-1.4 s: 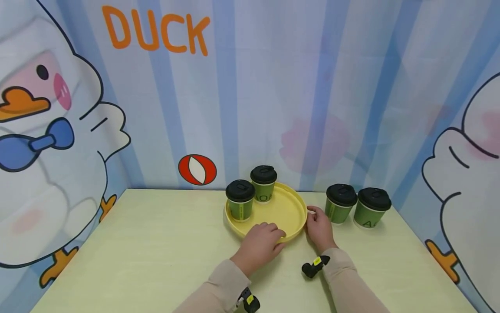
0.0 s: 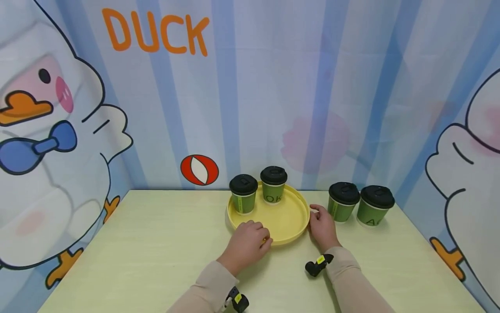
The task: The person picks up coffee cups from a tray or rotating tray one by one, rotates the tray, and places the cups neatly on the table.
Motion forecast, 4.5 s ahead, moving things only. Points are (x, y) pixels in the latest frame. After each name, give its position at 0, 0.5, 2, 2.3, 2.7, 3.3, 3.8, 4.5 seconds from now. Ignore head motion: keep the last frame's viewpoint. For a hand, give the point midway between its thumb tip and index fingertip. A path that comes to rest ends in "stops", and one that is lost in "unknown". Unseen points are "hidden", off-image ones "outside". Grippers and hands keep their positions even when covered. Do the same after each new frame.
green coffee cup with black lid: (273, 184) (276, 185) (286, 190) stops
green coffee cup with black lid: (244, 194) (245, 192) (253, 186) (254, 185) stops
left hand: (268, 233) (263, 236) (242, 227) (240, 225) (237, 223) (234, 215) (222, 202) (230, 206)

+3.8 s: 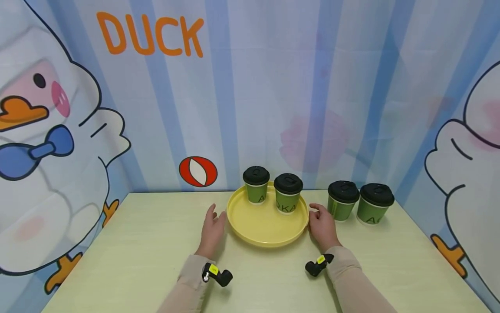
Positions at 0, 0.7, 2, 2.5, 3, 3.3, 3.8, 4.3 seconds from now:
green coffee cup with black lid: (287, 193) (287, 193) (287, 193) (287, 194) (285, 190) (296, 185) (312, 187) (332, 203)
right hand: (306, 203) (305, 203) (283, 173) (281, 178) (281, 174) (288, 173) (302, 173) (320, 189)

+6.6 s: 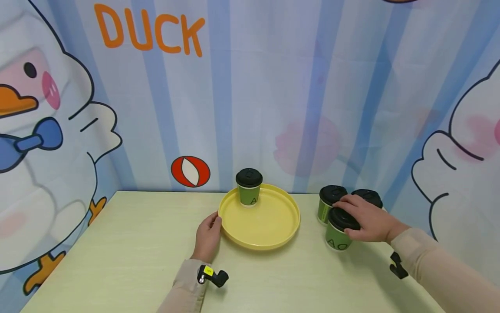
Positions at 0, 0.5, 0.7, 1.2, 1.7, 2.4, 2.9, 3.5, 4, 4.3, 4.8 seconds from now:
right hand: (330, 213) (332, 206) (333, 189) (314, 158) (298, 183) (300, 202) (295, 204) stops

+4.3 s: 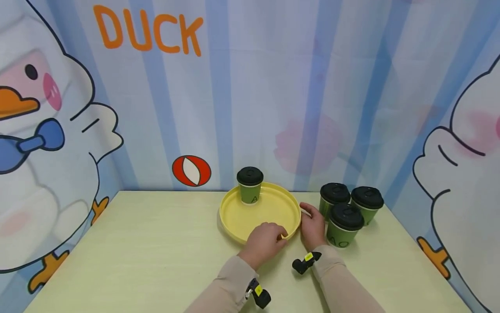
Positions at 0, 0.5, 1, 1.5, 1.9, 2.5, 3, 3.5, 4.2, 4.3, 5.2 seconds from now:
green coffee cup with black lid: (250, 185) (255, 184) (262, 184) (271, 186) (277, 189) (282, 194) stops
left hand: (283, 233) (275, 236) (261, 237) (245, 234) (235, 229) (226, 220) (227, 218) (224, 209) stops
right hand: (296, 203) (295, 203) (295, 203) (296, 203) (296, 203) (296, 203) (296, 203) (300, 201) (304, 198) (304, 197) (283, 169)

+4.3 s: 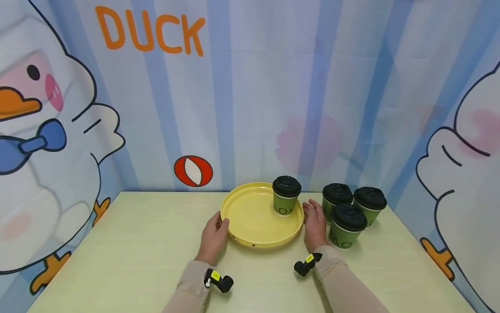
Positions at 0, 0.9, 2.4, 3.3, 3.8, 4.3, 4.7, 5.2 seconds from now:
green coffee cup with black lid: (286, 196) (286, 196) (326, 168) (392, 185) (398, 212) (393, 226) (388, 229) (387, 229)
right hand: (306, 197) (285, 170) (316, 152) (385, 166) (389, 187) (381, 198) (377, 204) (376, 203)

